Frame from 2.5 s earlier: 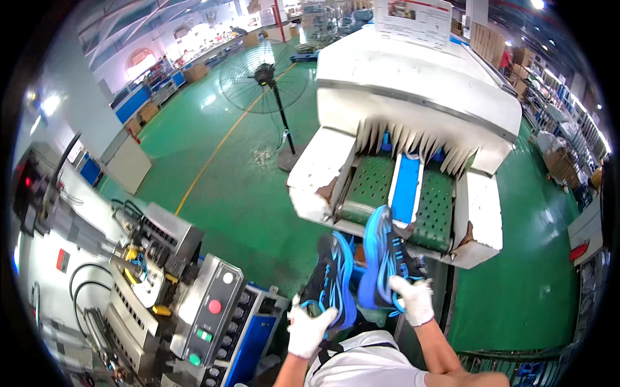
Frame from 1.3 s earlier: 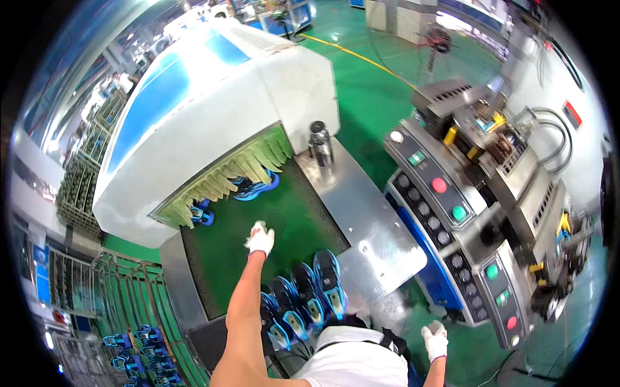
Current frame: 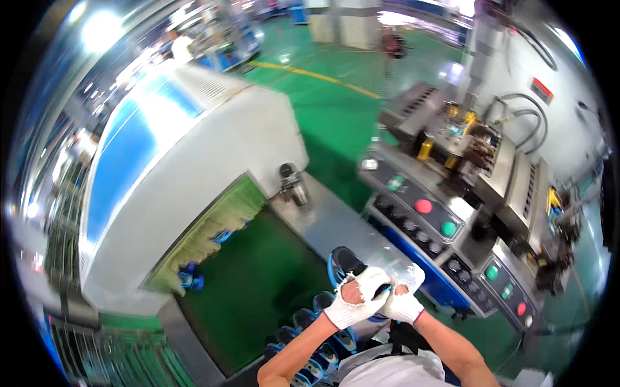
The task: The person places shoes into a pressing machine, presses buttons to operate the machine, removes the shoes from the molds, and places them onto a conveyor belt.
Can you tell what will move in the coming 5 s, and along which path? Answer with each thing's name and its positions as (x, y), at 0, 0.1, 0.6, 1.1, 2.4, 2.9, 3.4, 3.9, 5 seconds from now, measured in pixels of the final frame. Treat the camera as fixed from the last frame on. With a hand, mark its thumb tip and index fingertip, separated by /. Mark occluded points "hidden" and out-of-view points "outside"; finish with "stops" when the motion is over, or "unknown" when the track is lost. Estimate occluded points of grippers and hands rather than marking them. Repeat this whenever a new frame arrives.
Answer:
black and blue sneaker: (356, 283) (383, 287) (485, 262) (509, 230) (439, 132) (438, 152) (455, 140) stops
black and blue sneaker: (455, 129) (455, 129) (455, 129) (455, 129) (375, 239) (347, 303) (353, 305) stops
black and blue sneaker: (191, 281) (191, 281) (191, 281) (191, 281) (191, 281) (191, 281) (191, 281) (189, 282) (440, 300)
left hand: (382, 293)/(387, 280) (401, 275)/(409, 256) (426, 227)/(427, 203) (453, 169)/(459, 151) (374, 252)/(362, 233) (362, 309)/(343, 304) (356, 296)/(340, 284) (195, 287)/(182, 283) (429, 296)/(442, 277)
right hand: (369, 304)/(373, 284) (392, 306)/(395, 286) (491, 284)/(483, 270) (511, 253)/(503, 229) (445, 131)/(448, 130) (432, 140)/(435, 143) (435, 236)/(443, 211) (460, 280)/(465, 261) (401, 305)/(415, 295)

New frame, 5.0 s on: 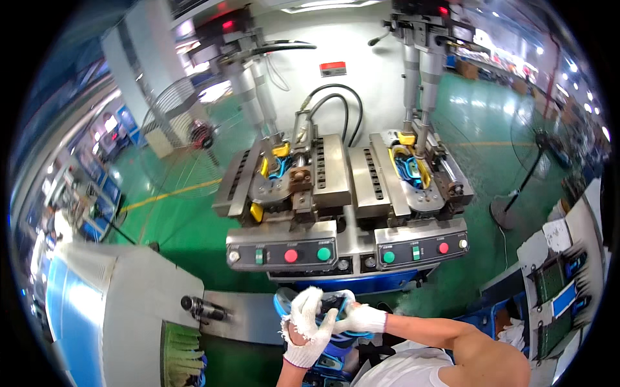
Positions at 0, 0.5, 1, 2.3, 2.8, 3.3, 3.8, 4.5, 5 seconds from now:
black and blue sneaker: (327, 366) (327, 366) (327, 366) (327, 366) (306, 348) (360, 309) (516, 281) (547, 264) hidden
black and blue sneaker: (318, 317) (467, 208) (474, 181) (333, 147) stops
black and blue sneaker: (410, 170) (410, 170) (406, 173) (319, 335) (312, 335) (393, 311) (538, 329) (562, 308) hidden
left hand: (331, 312)/(319, 294) (410, 192)/(397, 180) (403, 170)/(391, 169) (336, 355)/(313, 357) (323, 347)/(305, 353) (363, 337)/(346, 318) (497, 303)/(500, 274) (408, 314)/(404, 307) outside
right hand: (334, 329)/(345, 311) (456, 255)/(454, 248) (471, 236)/(473, 231) (388, 257)/(377, 237) (332, 339)/(334, 317) (396, 320)/(406, 323) (523, 344)/(530, 353) (453, 290)/(454, 281) (369, 320)/(376, 311)

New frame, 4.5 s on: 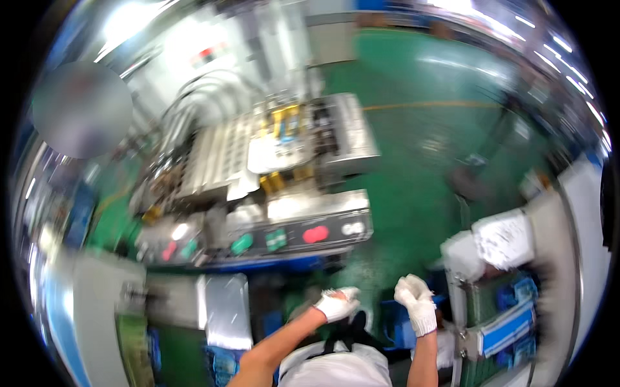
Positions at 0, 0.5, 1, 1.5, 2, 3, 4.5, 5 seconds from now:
black and blue sneaker: (224, 149) (224, 149) (224, 149) (224, 149) (224, 149) (224, 149) (213, 325) (216, 331)
black and blue sneaker: (184, 331) (184, 331) (167, 333) (189, 342) (184, 292) (209, 218) (203, 162) (165, 182)
left hand: (357, 303)/(356, 293) (196, 364)/(188, 364) (167, 335)/(162, 338) (181, 343)/(177, 342) (148, 274)/(132, 261) (186, 184)/(179, 169) (226, 324)/(214, 328) (196, 354)/(189, 355)
right hand: (402, 292)/(409, 279) (322, 299)/(331, 291) (311, 291)/(308, 279) (204, 335)/(207, 317) (200, 299)/(214, 299) (206, 228)/(217, 209) (192, 163)/(195, 163) (238, 246)/(229, 227)

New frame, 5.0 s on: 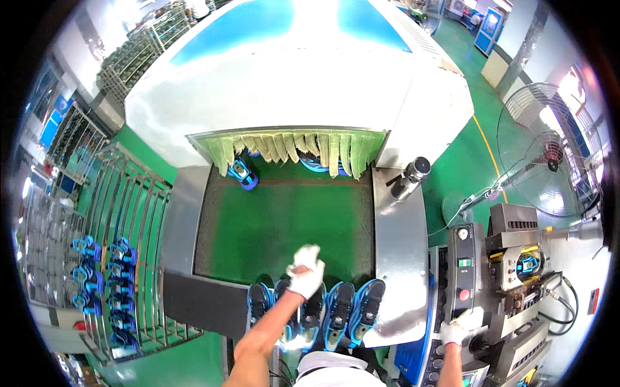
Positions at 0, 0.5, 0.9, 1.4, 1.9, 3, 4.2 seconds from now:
black and blue sneaker: (366, 310) (366, 310) (366, 310) (366, 310) (366, 310) (366, 310) (359, 293)
black and blue sneaker: outside outside outside outside outside (417, 355) (382, 306)
black and blue sneaker: (242, 174) (247, 176) (271, 211) (429, 352) outside (495, 368) (509, 383)
left hand: (321, 264)/(316, 249) (243, 170)/(236, 164) (266, 208)/(264, 203) (435, 361)/(452, 355) (485, 385)/(496, 371) (369, 336)/(374, 313) (354, 309)/(348, 285)
right hand: (447, 323)/(465, 311) (416, 367)/(439, 358) (376, 336)/(393, 328) (413, 351)/(425, 342) outside (491, 363)/(492, 367) (366, 312)/(374, 322)

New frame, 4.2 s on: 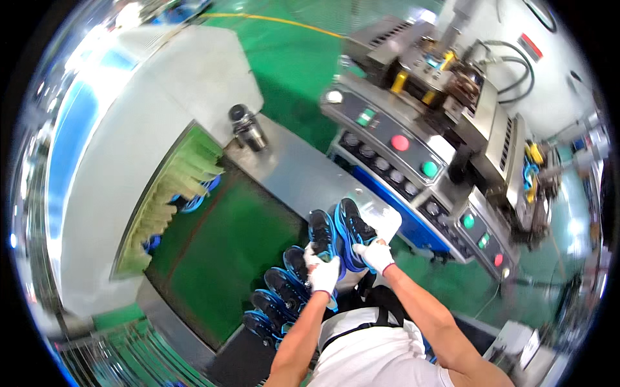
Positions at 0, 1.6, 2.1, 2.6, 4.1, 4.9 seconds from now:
black and blue sneaker: (325, 242) (517, 383) (517, 383) (517, 383) hidden hidden
black and blue sneaker: (355, 232) hidden hidden outside hidden hidden
black and blue sneaker: (436, 62) (436, 62) (436, 62) (436, 62) (436, 62) (436, 77)
black and blue sneaker: (199, 195) (199, 195) (199, 195) (212, 203) (511, 184) (512, 186)
left hand: (339, 257)/(313, 244) (435, 279)/(431, 273) (226, 229)/(216, 219) (224, 201)/(217, 197) (459, 107)/(461, 86) (443, 77)/(441, 61)
right hand: (354, 247)/(372, 245) (477, 322)/(478, 317) (442, 297)/(449, 289) (430, 285)/(439, 277) (516, 209)/(508, 188) (517, 208)/(511, 190)

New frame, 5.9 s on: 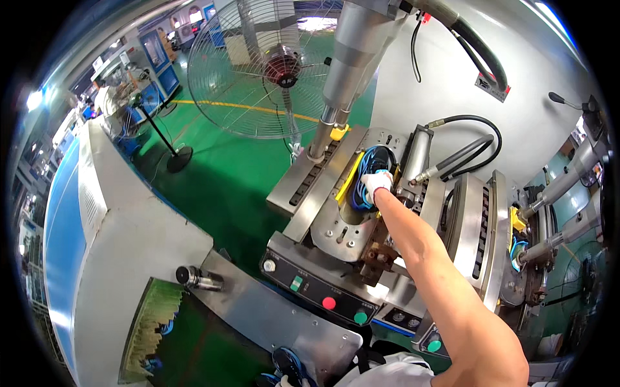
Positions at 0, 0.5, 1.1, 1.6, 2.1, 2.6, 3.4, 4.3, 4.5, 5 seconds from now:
black and blue sneaker: (518, 254) (518, 254) (518, 254) (518, 254) (518, 254) (518, 254) (473, 266) (300, 362) (303, 356) (316, 353)
black and blue sneaker: (373, 177) (353, 192) (366, 199) stops
black and blue sneaker: (152, 365) (152, 365) (152, 365) (147, 356) (173, 373) outside (475, 364) (468, 268) (479, 271) (479, 271)
left hand: (297, 382)/(280, 379) (306, 381)/(285, 383) (258, 370)/(241, 364) (148, 354)/(143, 351) (185, 368)/(181, 366) (380, 373)/(390, 358) (462, 263)/(455, 249) (310, 369)/(289, 365) (318, 364)/(297, 361) (312, 365)/(288, 363)
right hand: (357, 181)/(365, 180) (352, 175)/(357, 176) (364, 303)/(370, 276) (400, 336)/(404, 311) (323, 380)/(334, 358) (365, 377)/(372, 364) (455, 381)/(457, 372) (466, 262)/(475, 258) (446, 287)/(466, 267) (331, 364)/(335, 339)

